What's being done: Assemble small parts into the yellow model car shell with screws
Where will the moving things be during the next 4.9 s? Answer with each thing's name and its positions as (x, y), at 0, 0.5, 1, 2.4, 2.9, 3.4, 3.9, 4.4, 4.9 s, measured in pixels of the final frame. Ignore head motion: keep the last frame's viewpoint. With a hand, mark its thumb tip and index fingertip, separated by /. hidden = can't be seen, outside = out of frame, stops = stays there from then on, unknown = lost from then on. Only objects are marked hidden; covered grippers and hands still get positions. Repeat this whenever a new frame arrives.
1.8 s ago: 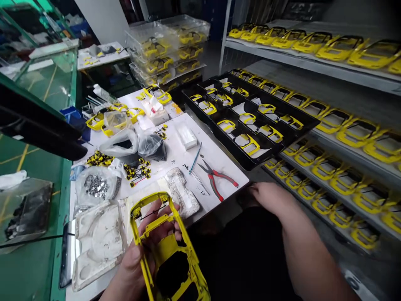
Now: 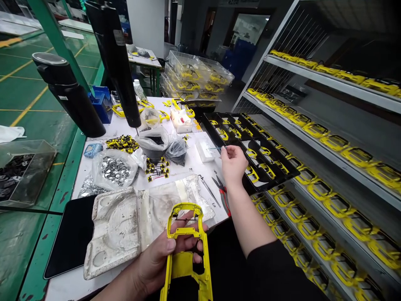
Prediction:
yellow model car shell: (187, 263) (187, 266) (188, 269) (185, 280) (184, 273) (183, 269) (185, 277) (180, 269) (181, 270)
thin blue applicator stick: (217, 148) (216, 155) (218, 156) (214, 162) stops
left hand: (176, 245)/(194, 215) (175, 244)/(194, 215) (176, 248)/(195, 217) (173, 251)/(192, 216) (173, 250)/(194, 217) (174, 251)/(195, 219) (175, 236)/(195, 218) (175, 240)/(190, 221) (173, 243)/(190, 225)
right hand: (223, 148)/(225, 149) (223, 161)/(223, 158) (224, 161)/(223, 159) (206, 221)/(203, 217) (205, 221)/(202, 217) (205, 221)/(202, 216) (208, 214)/(207, 207) (167, 143)/(167, 144) (154, 145)/(160, 143)

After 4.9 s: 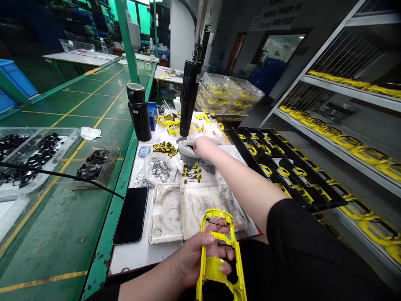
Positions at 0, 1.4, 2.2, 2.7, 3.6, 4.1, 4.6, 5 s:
yellow model car shell: (221, 266) (219, 261) (220, 262) (220, 263) (221, 264) (222, 283) (228, 284) (227, 283)
black electric screwdriver: (189, 97) (189, 97) (189, 97) (184, 107) (182, 81) (251, 141) (325, 198) (313, 199)
left hand: (214, 239)/(226, 227) (216, 240)/(230, 230) (217, 242)/(230, 232) (216, 243)/(230, 234) (218, 244)/(230, 235) (220, 245)/(229, 227) (222, 243)/(227, 219) (222, 244)/(230, 226)
right hand: (191, 151)/(196, 150) (189, 147)/(193, 147) (184, 150)/(187, 151) (173, 162)/(172, 155) (167, 161)/(173, 136) (227, 154)/(213, 145) (302, 208)/(275, 190) (289, 211)/(267, 190)

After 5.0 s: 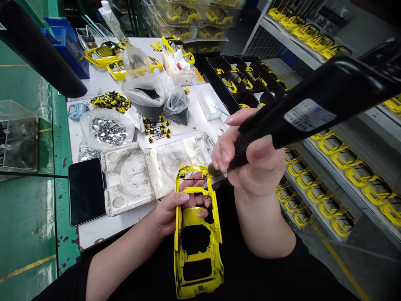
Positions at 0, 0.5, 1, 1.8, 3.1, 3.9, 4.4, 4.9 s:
yellow model car shell: (197, 229) (195, 227) (196, 228) (196, 228) (196, 227) (202, 232) (205, 230) (206, 216)
black electric screwdriver: (304, 113) (288, 120) (285, 114) (283, 108) (287, 102) outside stops
left hand: (190, 198)/(202, 177) (190, 198)/(203, 179) (190, 197)/(202, 177) (190, 199)/(201, 178) (190, 198)/(201, 177) (194, 196)/(212, 184) (197, 195)/(209, 177) (205, 189)/(196, 165)
right hand: (260, 144)/(233, 123) (235, 157)/(227, 140) unknown

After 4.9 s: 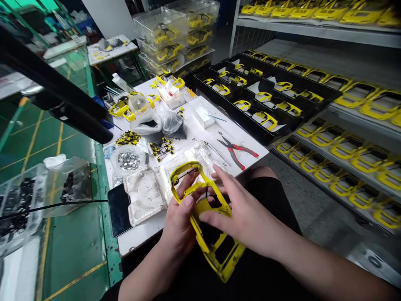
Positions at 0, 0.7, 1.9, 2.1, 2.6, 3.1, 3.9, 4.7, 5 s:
yellow model car shell: (207, 217) (210, 202) (172, 180) (170, 178) (168, 182) (166, 184) (171, 179) stops
thin blue applicator stick: (217, 117) (217, 117) (217, 117) (217, 117) (217, 117) (217, 117) (213, 122) (216, 114) (215, 126)
left hand: (191, 192)/(191, 173) (168, 201)/(182, 195) (142, 200)/(132, 193) (151, 206)/(132, 197) (151, 205)/(144, 195) (150, 204)/(137, 191) (150, 204)/(140, 192) stops
right hand: (199, 214)/(213, 165) (238, 207)/(216, 180) (190, 181)/(162, 161) (187, 180)/(163, 161) (187, 185)/(161, 169) (185, 185)/(160, 168) (208, 127)/(213, 123) (224, 119)/(226, 114) (223, 132)/(230, 123)

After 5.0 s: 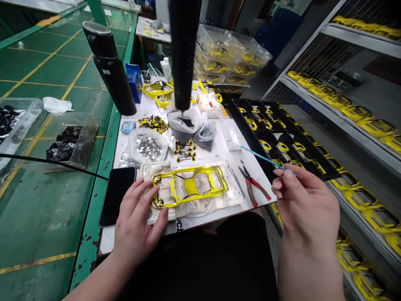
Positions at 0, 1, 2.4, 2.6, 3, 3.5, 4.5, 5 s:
thin blue applicator stick: (263, 158) (199, 186) (198, 175) (191, 174) (191, 175) (191, 177) (251, 146) (246, 148)
left hand: (163, 206)/(161, 189) (169, 208)/(160, 190) (168, 208)/(159, 191) (168, 208)/(160, 191) (168, 208)/(160, 191) (167, 208)/(159, 191) (159, 205)/(158, 189) (160, 199)/(152, 177)
right hand: (282, 172)/(285, 165) (213, 178)/(216, 178) (209, 170)/(213, 170) (199, 169)/(202, 169) (199, 171)/(202, 170) (199, 172)/(202, 171) (259, 150)/(253, 146) (257, 167)/(257, 158)

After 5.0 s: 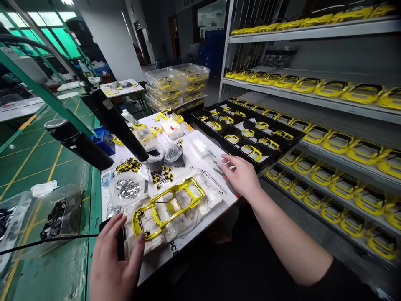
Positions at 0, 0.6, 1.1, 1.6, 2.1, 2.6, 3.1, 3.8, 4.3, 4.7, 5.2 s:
metal tweezers: (215, 181) (215, 181) (215, 181) (224, 182) (237, 175) (220, 188) (174, 225) (174, 234) (168, 236) (160, 226) (150, 229)
small silver part: hidden hidden hidden (126, 186) (123, 187) (121, 187) (156, 231) (165, 238) (161, 240) hidden hidden
left hand: (140, 233)/(129, 217) (127, 193)/(122, 191) (130, 192)/(127, 194) (121, 192)/(122, 191) (120, 189)/(124, 187) (121, 190)/(121, 189) (153, 233)/(154, 231) (163, 241)/(166, 237) (158, 244)/(160, 237) (149, 242)/(143, 242) (146, 243)/(140, 243)
right hand: (221, 165)/(219, 157) (218, 157)/(215, 154) (220, 185)/(222, 183) (230, 183)/(229, 183) (238, 192)/(234, 181) (217, 199)/(212, 197) (183, 222)/(175, 225) (182, 230)/(179, 233) (176, 232)/(177, 236) (165, 224)/(172, 225) (156, 226)/(167, 229)

